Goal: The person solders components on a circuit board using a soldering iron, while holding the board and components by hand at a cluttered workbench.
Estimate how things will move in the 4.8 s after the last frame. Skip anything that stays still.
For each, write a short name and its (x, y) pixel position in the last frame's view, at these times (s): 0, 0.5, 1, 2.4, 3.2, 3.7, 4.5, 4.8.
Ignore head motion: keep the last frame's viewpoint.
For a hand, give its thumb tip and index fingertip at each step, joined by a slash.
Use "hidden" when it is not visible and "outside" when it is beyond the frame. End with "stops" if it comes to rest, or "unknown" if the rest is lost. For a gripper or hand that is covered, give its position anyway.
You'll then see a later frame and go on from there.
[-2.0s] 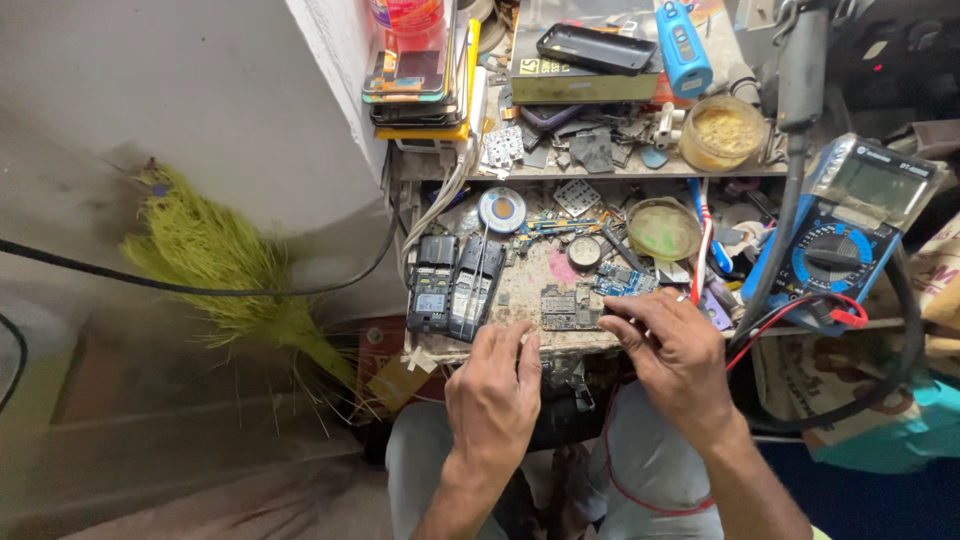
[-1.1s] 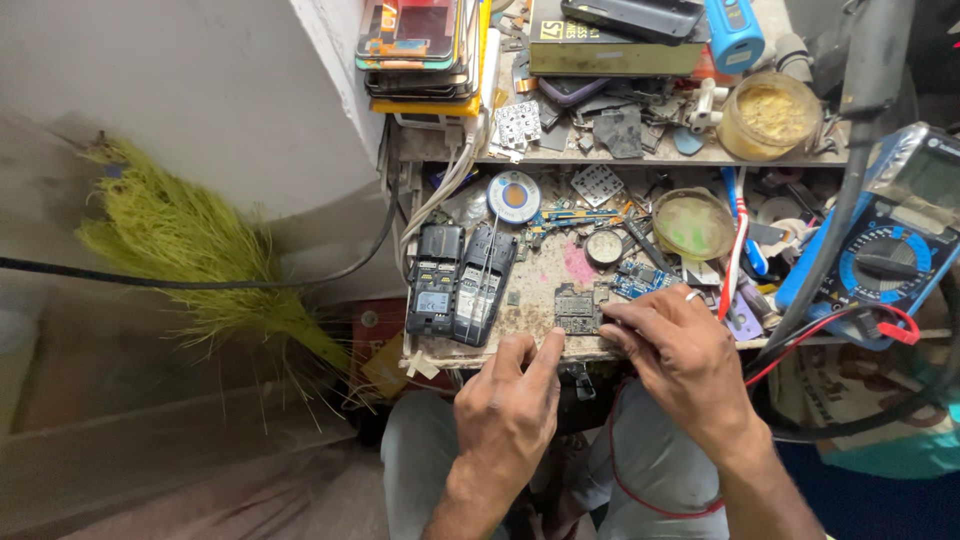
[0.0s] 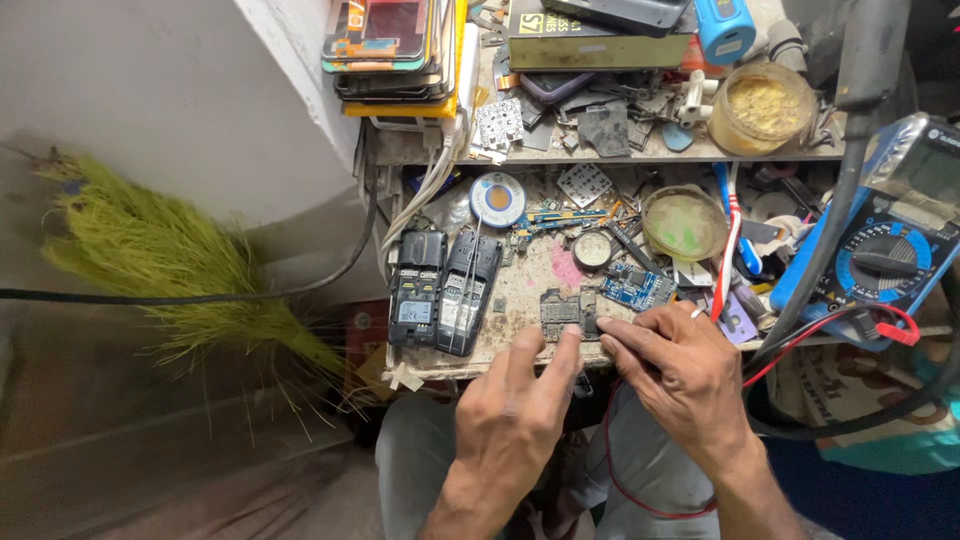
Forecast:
left hand: (573, 364)/(570, 329) (571, 370)/(575, 331) (580, 366)/(576, 329) (580, 366)/(576, 331) (584, 359)/(560, 352) stops
right hand: (608, 343)/(607, 316) (610, 347)/(606, 322) (609, 344)/(612, 319) (610, 348)/(606, 323) (609, 348)/(619, 332) (609, 348)/(608, 321) stops

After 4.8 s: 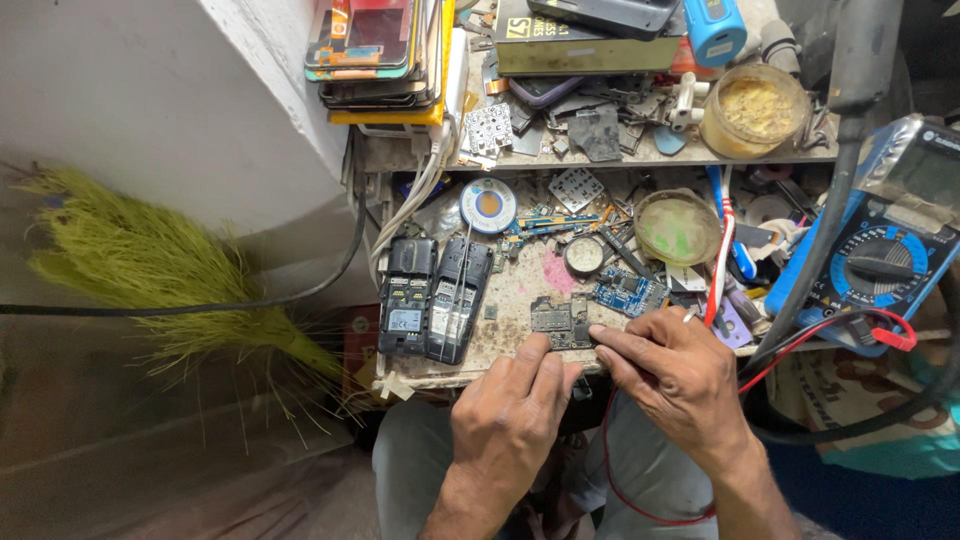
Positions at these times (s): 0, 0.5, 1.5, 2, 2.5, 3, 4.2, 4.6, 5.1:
small black chip: (582, 333) (584, 334) (589, 337) (590, 335) (588, 335) (588, 332) (585, 329) (580, 331) (623, 330)
left hand: (578, 367)/(553, 362) (565, 362)/(543, 344) (555, 346)/(537, 278) (554, 347)/(537, 279) (555, 348)/(538, 285) (554, 350)/(531, 283) stops
right hand: (603, 354)/(600, 328) (626, 340)/(640, 327) (609, 346)/(615, 317) (608, 345)/(615, 316) (609, 344)/(615, 315) (610, 341)/(610, 310) (597, 343)/(596, 314) (589, 343)/(592, 319) (629, 339)/(634, 324)

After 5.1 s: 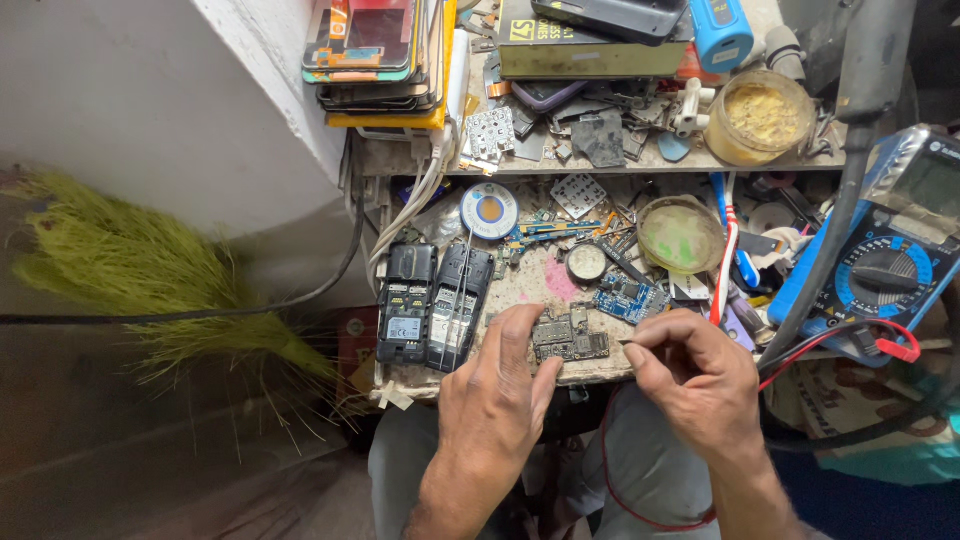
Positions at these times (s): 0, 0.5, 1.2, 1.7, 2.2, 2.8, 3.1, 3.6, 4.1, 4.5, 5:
grey phone circuit board: (567, 337) (568, 340) (564, 339) (567, 338) (567, 336) (584, 376) stops
thin black-handled blade tool: (624, 262) (624, 262) (624, 262) (624, 262) (624, 262) (624, 262) (624, 262) (624, 262) (666, 272) (698, 282) (745, 326)
left hand: (559, 364)/(533, 302) (559, 365)/(536, 306) (557, 363)/(534, 304) (558, 362)/(535, 303) (555, 362)/(537, 300) (506, 491)/(503, 469) (476, 518)/(477, 488) (473, 528)/(476, 504) (478, 528)/(493, 505) (481, 519)/(495, 499) (518, 514)/(526, 498)
right hand: (631, 353)/(637, 338) (614, 358)/(614, 321) (622, 349)/(626, 318) (614, 355)/(613, 320) (633, 342)/(631, 325) (555, 346)/(561, 333) (546, 322)/(544, 303) (729, 330)/(733, 303) (698, 309)/(716, 302) (742, 306)/(761, 300) (812, 359)/(830, 352)

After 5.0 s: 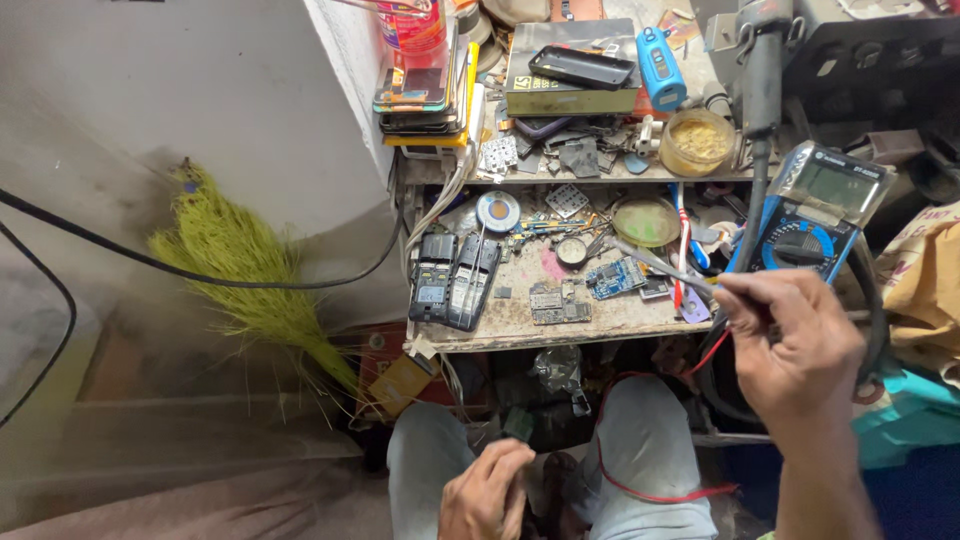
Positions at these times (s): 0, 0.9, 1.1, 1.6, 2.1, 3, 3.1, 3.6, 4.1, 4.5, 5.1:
thin black-handled blade tool: (675, 273) (652, 263) (668, 261) (656, 249) (657, 244) (658, 235) (645, 235) (630, 239) (658, 319) (645, 356) (636, 364)
left hand: (518, 475)/(524, 454) (596, 275)/(585, 263) (578, 263)/(574, 259) (644, 272)/(630, 249) (601, 308)/(598, 272) (582, 272)/(551, 224) (581, 270)/(551, 221) (575, 268)/(545, 212) (549, 311)/(552, 288) (552, 320)/(553, 284) (549, 319)/(547, 276)
right hand: (721, 290)/(731, 283) (691, 286)/(704, 276) (716, 280)/(717, 270) (712, 270)/(701, 261) (698, 320)/(683, 311) (608, 239)/(608, 236) (598, 237)/(597, 235) (585, 243)/(588, 237) (620, 317)/(628, 302) (614, 336)/(614, 318) (623, 363)/(605, 337)

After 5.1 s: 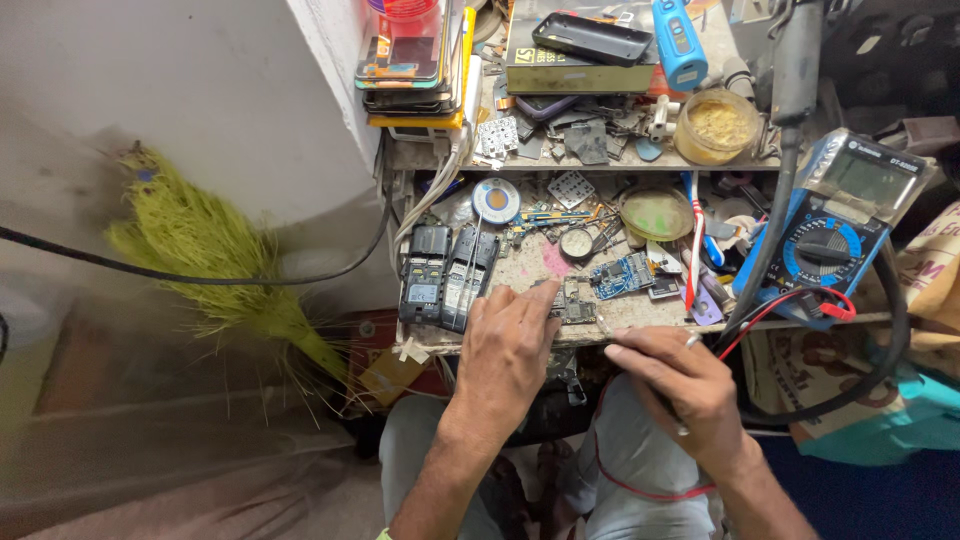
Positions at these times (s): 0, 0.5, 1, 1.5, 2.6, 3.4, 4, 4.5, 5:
thin black-handled blade tool: (651, 378) (745, 271) (805, 249) (785, 187) (737, 122) (668, 242) (618, 329) stops
left hand: (555, 325)/(554, 279) (570, 289)/(568, 258) (590, 262)/(606, 238) (612, 286)/(619, 266) (557, 440)/(558, 422) (535, 432)/(536, 415) (556, 365)/(556, 346) (562, 349)/(555, 327) (561, 344)/(554, 327)
right hand: (636, 374)/(617, 348) (715, 263)/(698, 255) (769, 278)/(759, 262) (796, 223)/(806, 184) (785, 130)/(767, 121) (713, 269)/(715, 244) (639, 357)/(638, 336) (659, 360)/(648, 338) (654, 358)/(640, 335)

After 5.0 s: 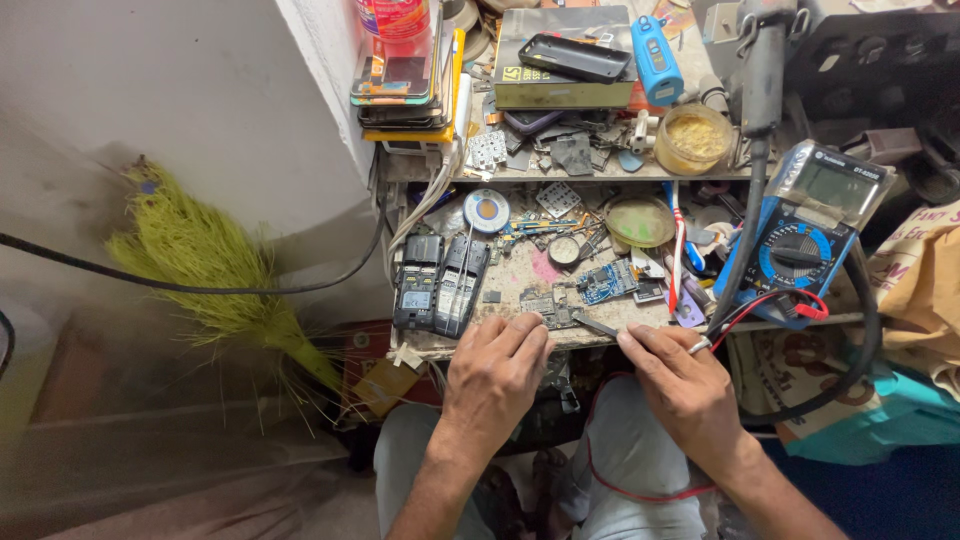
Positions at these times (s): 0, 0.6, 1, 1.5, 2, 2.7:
thin black-handled blade tool: (606, 330) (634, 330) (618, 332) (694, 302) (717, 303) hidden
left hand: (550, 343)/(543, 327) (542, 328)/(541, 306) (545, 331)/(548, 284) (576, 316)/(569, 300) (591, 297)/(593, 296) (524, 265)/(532, 257)
right hand: (639, 356)/(625, 333) (655, 352)/(649, 328) (637, 342)/(633, 325) (702, 322)/(710, 304) (721, 323)/(726, 313) (631, 270)/(642, 256)

